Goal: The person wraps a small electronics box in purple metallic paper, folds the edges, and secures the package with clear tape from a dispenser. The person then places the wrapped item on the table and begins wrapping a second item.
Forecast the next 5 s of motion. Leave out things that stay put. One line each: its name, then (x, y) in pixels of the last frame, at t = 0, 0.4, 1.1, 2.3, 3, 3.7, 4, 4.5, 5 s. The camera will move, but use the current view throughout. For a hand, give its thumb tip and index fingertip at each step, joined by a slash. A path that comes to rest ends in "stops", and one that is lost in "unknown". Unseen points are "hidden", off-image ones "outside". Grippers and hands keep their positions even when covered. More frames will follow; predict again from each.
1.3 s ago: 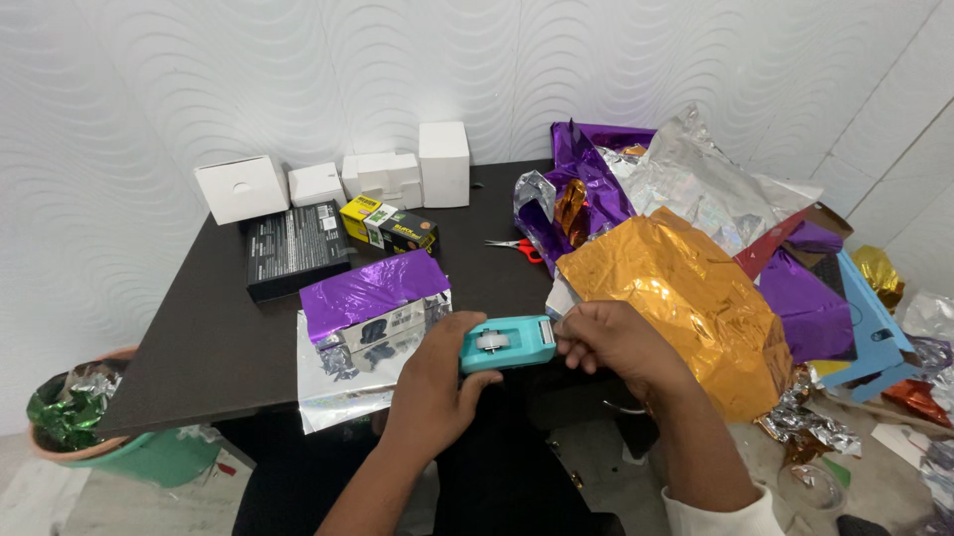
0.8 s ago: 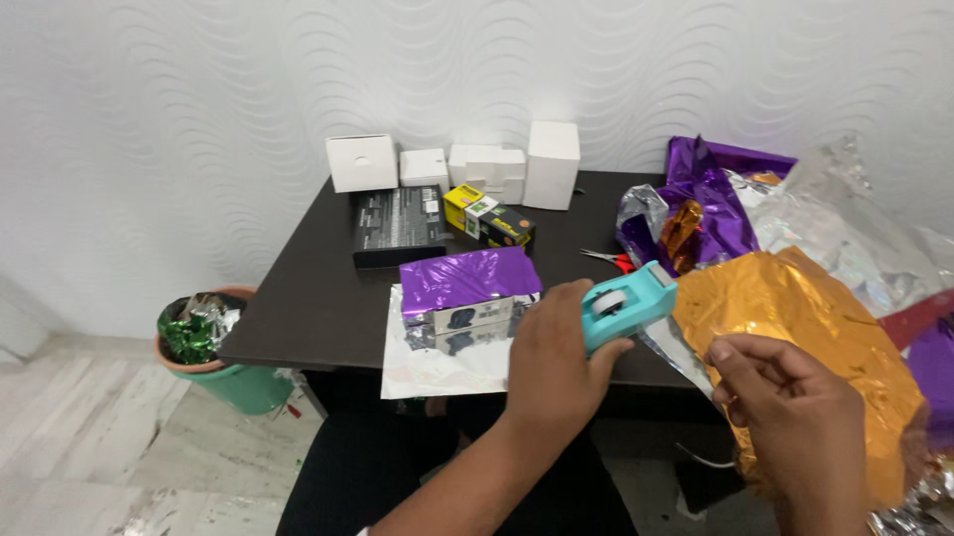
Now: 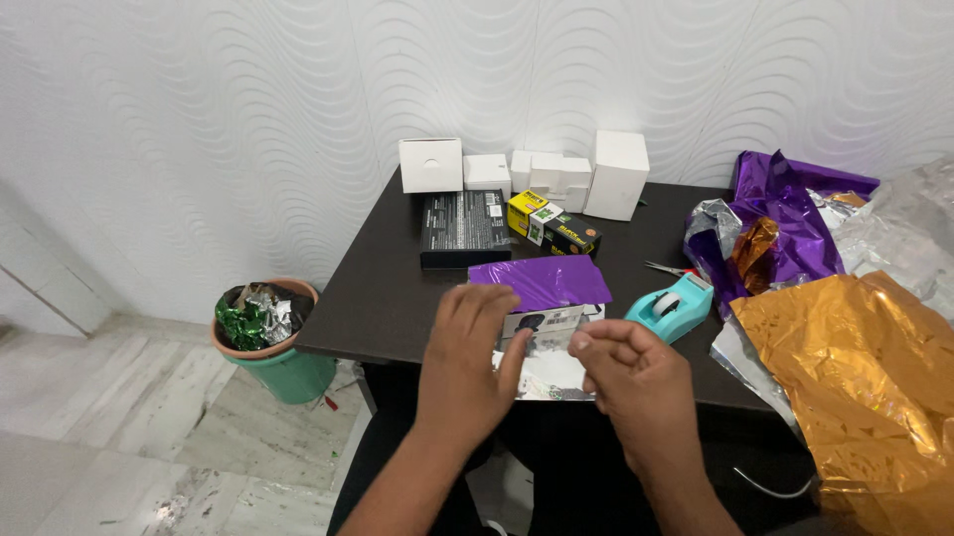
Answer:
teal tape dispenser: (671, 310) (671, 310) (671, 310) (671, 310) (671, 310) (671, 310) (665, 315) (673, 324) (680, 342)
small electronics box: (546, 319) (529, 314) (517, 312) (531, 318) (529, 317) (549, 310) stops
left hand: (525, 339)/(516, 304) (511, 322)/(512, 282) (506, 322)/(510, 281) (506, 327)/(516, 306) (503, 326)/(516, 302) (496, 320)/(508, 297) (572, 372)/(583, 350) (689, 365)/(647, 288) (683, 375)/(663, 309)
right hand: (577, 344)/(581, 334) (539, 328)/(561, 313) (528, 309)/(551, 304) (536, 326)/(557, 323) (523, 320)/(541, 329) (729, 311)/(717, 254) (694, 327)/(659, 254) (694, 328)/(679, 286) (706, 342)/(686, 315)

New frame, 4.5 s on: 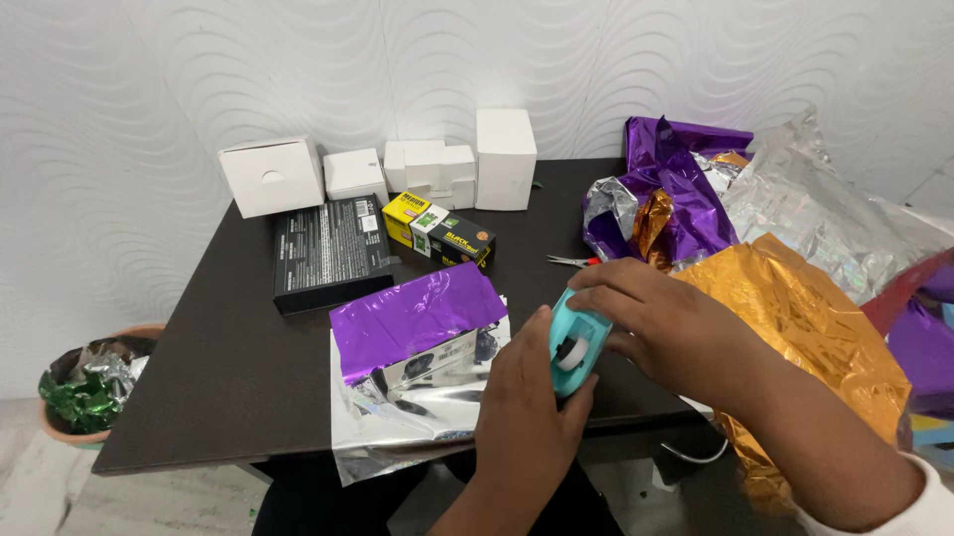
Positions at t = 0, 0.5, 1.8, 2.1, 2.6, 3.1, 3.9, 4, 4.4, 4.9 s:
teal tape dispenser: (578, 342) (590, 359) (571, 304) stops
purple metallic wrapping sheet: (419, 323) (419, 323) (400, 321) (376, 300) (416, 357) (406, 371) (409, 371) (410, 370) (402, 370) (397, 366)
small electronics box: (431, 362) (431, 362) (415, 360) (374, 348) (427, 404) (413, 418) (413, 423) (413, 423) (413, 423) hidden
left hand: (600, 388)/(543, 309) (596, 400)/(563, 333) (394, 380)/(339, 283) (341, 382)/(262, 281) (396, 431)/(333, 318) (366, 464)/(301, 350) (370, 500)/(364, 464) (370, 488)/(365, 465) (361, 466)/(352, 454) (337, 420)/(333, 425)
right hand: (599, 349)/(575, 305) (615, 358)/(591, 329) (516, 402)/(519, 339) (456, 439)/(448, 415) (456, 487)/(440, 465) (476, 480)/(462, 461) (501, 477)/(500, 451) (508, 481)/(506, 442) (506, 419)/(511, 403) (462, 350)/(456, 330)

